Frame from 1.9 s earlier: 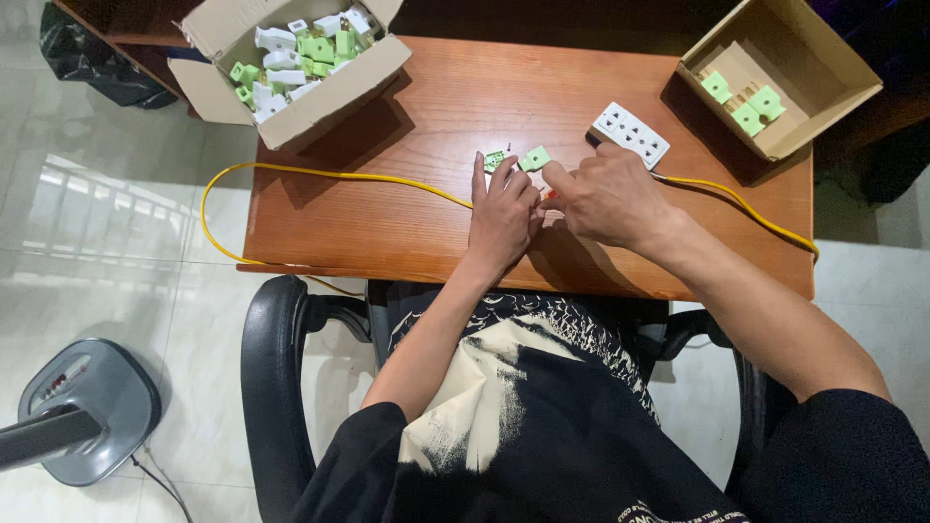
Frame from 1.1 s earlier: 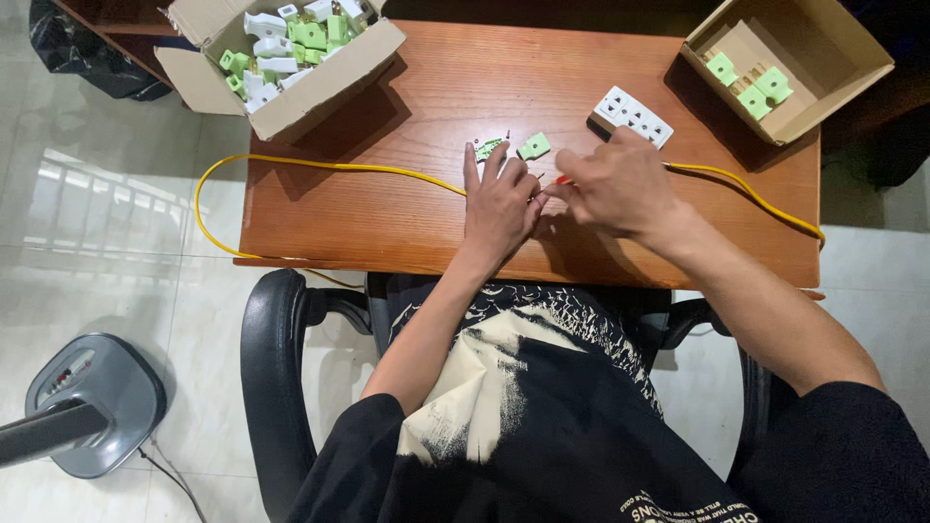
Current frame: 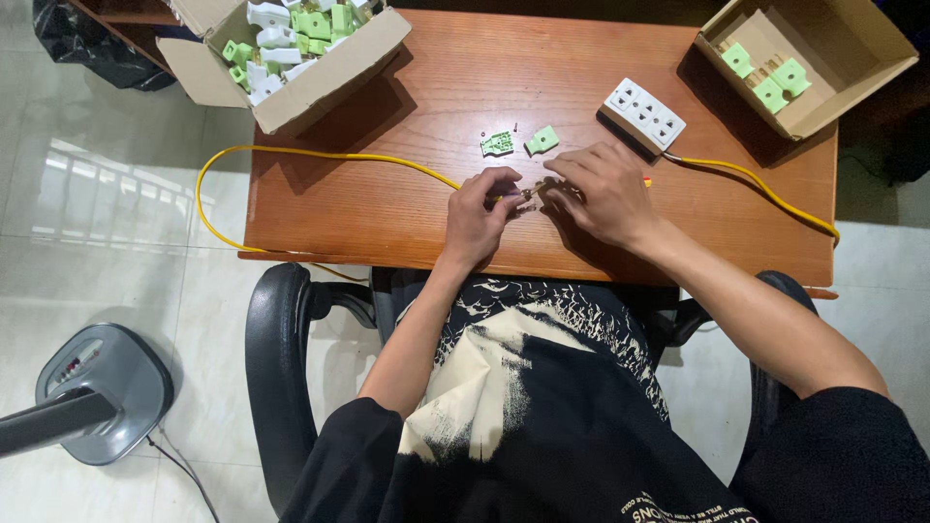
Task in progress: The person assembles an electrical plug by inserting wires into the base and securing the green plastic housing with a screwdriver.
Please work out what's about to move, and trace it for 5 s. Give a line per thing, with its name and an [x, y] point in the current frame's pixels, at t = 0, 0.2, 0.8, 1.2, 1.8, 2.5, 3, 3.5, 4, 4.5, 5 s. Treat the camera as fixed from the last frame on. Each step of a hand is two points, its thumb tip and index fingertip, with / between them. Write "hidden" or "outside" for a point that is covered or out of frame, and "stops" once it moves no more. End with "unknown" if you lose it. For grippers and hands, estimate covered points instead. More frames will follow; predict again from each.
yellow power cable: [349, 155] [353, 154] [352, 163] [349, 166] [327, 132] stops
left hand: [527, 198]/[522, 177] [528, 197]/[523, 177] [525, 207]/[515, 187] [521, 192]/[522, 187] [495, 146]/[500, 139] [501, 155]/[502, 151] [500, 160]/[501, 155] stops
right hand: [548, 190]/[547, 165] [541, 198]/[542, 200] [538, 195]/[541, 200] [540, 193]/[542, 196] [522, 139]/[525, 140] [521, 133]/[532, 145] [509, 128]/[509, 139] [515, 127]/[505, 139] [519, 134]/[502, 147] [503, 157]/[500, 145] [508, 147]/[503, 159]

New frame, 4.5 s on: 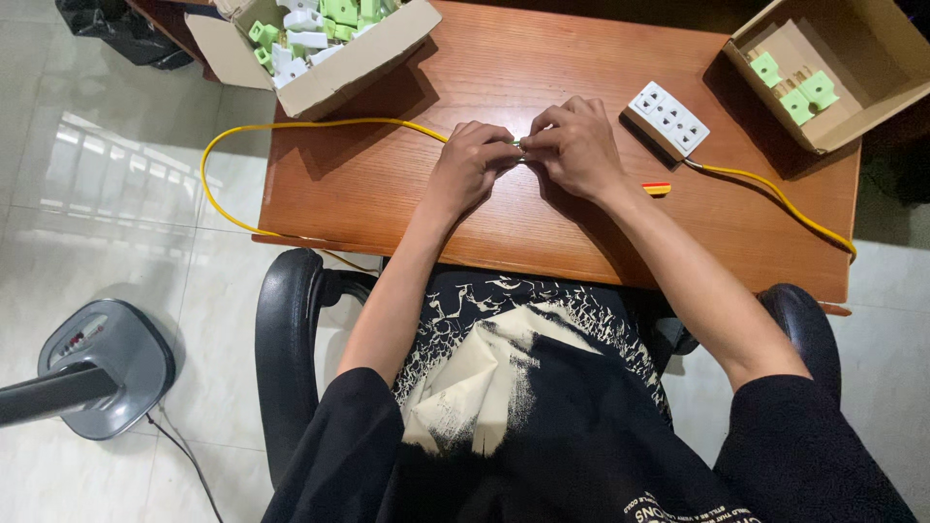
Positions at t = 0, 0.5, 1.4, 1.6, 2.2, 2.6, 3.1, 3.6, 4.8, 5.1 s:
left hand: [514, 158]/[523, 153] [516, 159]/[519, 157] [498, 157]/[500, 157] [495, 157]/[504, 161] [483, 165]/[510, 161] [510, 166]/[516, 164] [502, 164]/[507, 159] [501, 164]/[510, 155] [498, 119]/[518, 100] [543, 116]/[555, 105]
right hand: [521, 154]/[519, 142] [528, 144]/[522, 155] [535, 147]/[528, 160] [536, 147]/[528, 161] [532, 149]/[527, 163] [531, 149]/[528, 163] [530, 151]/[527, 162] [531, 153]/[528, 165] [533, 147]/[521, 153] [531, 158]/[524, 152]

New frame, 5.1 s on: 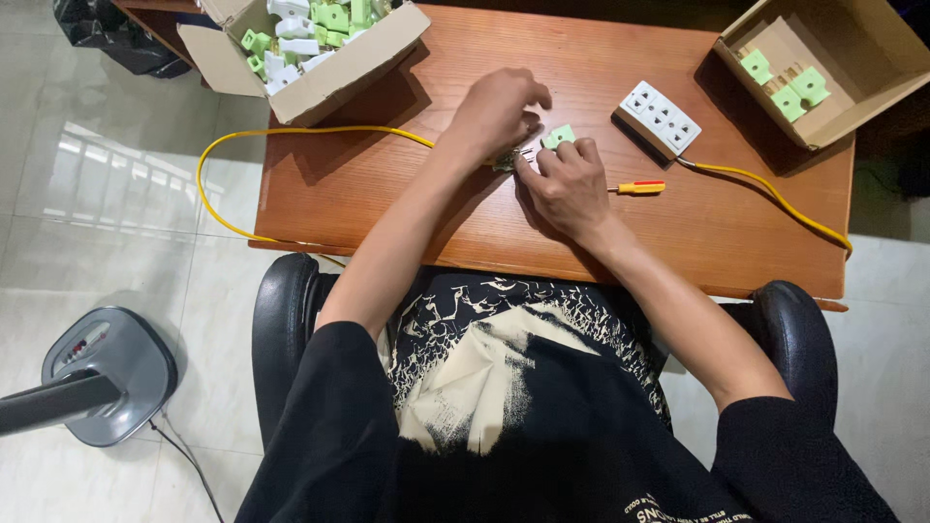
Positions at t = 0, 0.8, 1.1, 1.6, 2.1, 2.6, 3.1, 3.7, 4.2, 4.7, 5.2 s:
green plug cover: [558, 137] [501, 160] [504, 158] [510, 157] stops
left hand: [534, 120]/[546, 109] [502, 176]/[503, 151] [513, 173]/[510, 145] [515, 172]/[514, 151] [517, 173]/[518, 160] [516, 174]/[519, 150] [514, 174]/[515, 141] [518, 170]/[519, 162] stops
right hand: [523, 162]/[516, 156] [523, 177]/[517, 163] [526, 180]/[517, 166] [528, 177]/[521, 171] [533, 162]/[526, 152] [538, 151]/[534, 147] [537, 146]/[535, 156] [540, 147]/[532, 158] [539, 149]/[532, 140] [537, 149]/[530, 158] [531, 150]/[524, 143]

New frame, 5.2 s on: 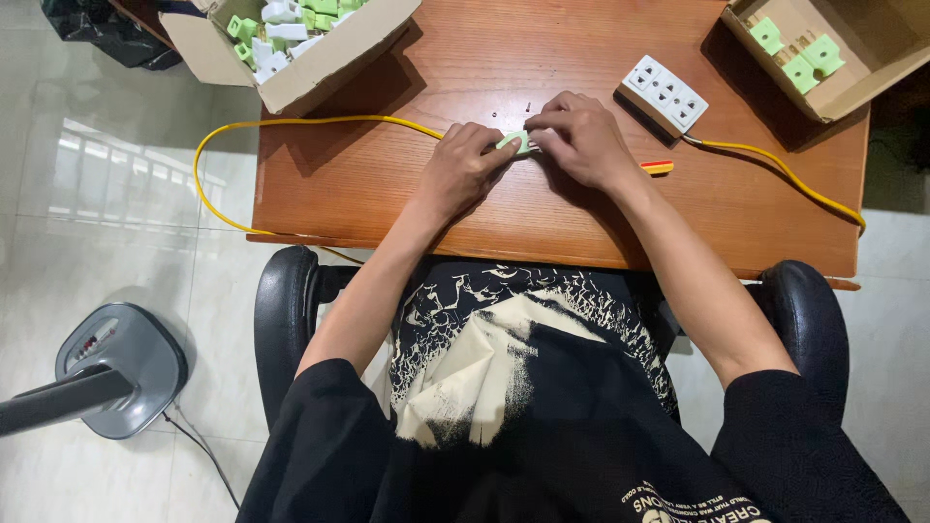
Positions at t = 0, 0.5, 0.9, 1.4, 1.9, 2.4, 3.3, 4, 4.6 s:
green plug base: [516, 150] [517, 151] [525, 149] [524, 150] [524, 152] [524, 154] [529, 156] [531, 156] [530, 164]
green plug cover: [513, 142] [517, 145] [523, 143] [524, 142] [524, 145] [525, 149] [528, 150] [530, 149] [530, 158]
yellow power cable: [337, 119] [339, 117] [344, 114] [344, 114] [347, 115] [348, 115] [353, 121] stops
left hand: [511, 154]/[519, 144] [512, 159]/[514, 162] [519, 153]/[512, 129] [525, 162]/[521, 138] [523, 157]/[515, 148] [524, 159]/[511, 152] [527, 166]/[521, 156] [527, 160]/[539, 141] [526, 168]/[535, 156]
right hand: [532, 132]/[524, 125] [514, 170]/[520, 141] [516, 164]/[520, 140] [518, 162]/[525, 136] [520, 163]/[527, 137] [516, 165]/[526, 140] [526, 158]/[532, 147] [526, 157]/[535, 143] [525, 168]/[536, 154]

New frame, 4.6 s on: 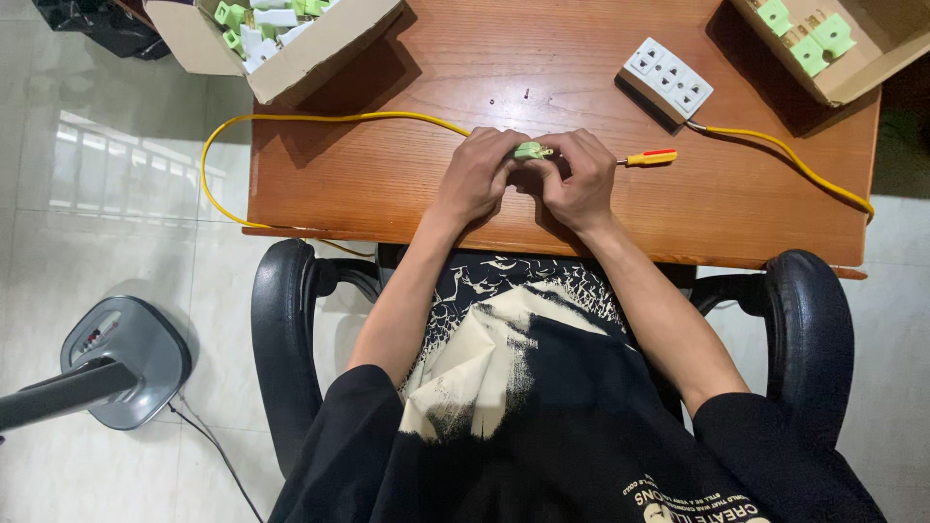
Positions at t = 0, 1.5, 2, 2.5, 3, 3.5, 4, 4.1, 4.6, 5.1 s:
green plug cover: [527, 148] [521, 136] [560, 101] stops
left hand: [524, 159]/[533, 146] [518, 152]/[514, 131] [517, 150]/[516, 121] [517, 150]/[526, 142] [517, 149]/[521, 147] [507, 147]/[511, 143] [505, 152]/[509, 151] [506, 152]/[509, 151] [505, 154]/[513, 155] [493, 156]/[498, 161]
right hand: [523, 159]/[534, 144] [521, 153]/[519, 125] [561, 111]/[570, 87] [532, 146]/[530, 143] [528, 138]/[529, 143] [528, 139]/[528, 149] [528, 149]/[531, 150] [527, 146]/[530, 152] [532, 140]/[526, 151] [533, 138]/[523, 155]

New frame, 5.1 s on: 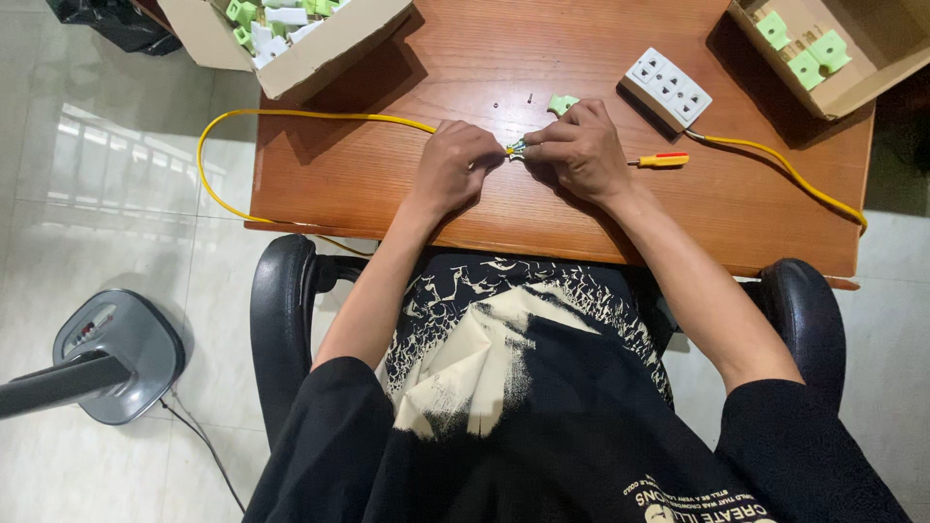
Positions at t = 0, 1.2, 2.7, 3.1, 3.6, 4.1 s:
green plug cover: [562, 105] [562, 105] [573, 104] [524, 123] [522, 141] [531, 144]
left hand: [496, 157]/[501, 162] [527, 158]/[527, 158] [566, 111]/[569, 111] [532, 139]/[539, 88] [530, 159]/[527, 129] [534, 160]/[532, 138]
right hand: [536, 140]/[527, 157] [541, 145]/[537, 146] [540, 162]/[538, 156] [544, 165]/[536, 154] [554, 169]/[539, 158] [564, 157]/[556, 98]

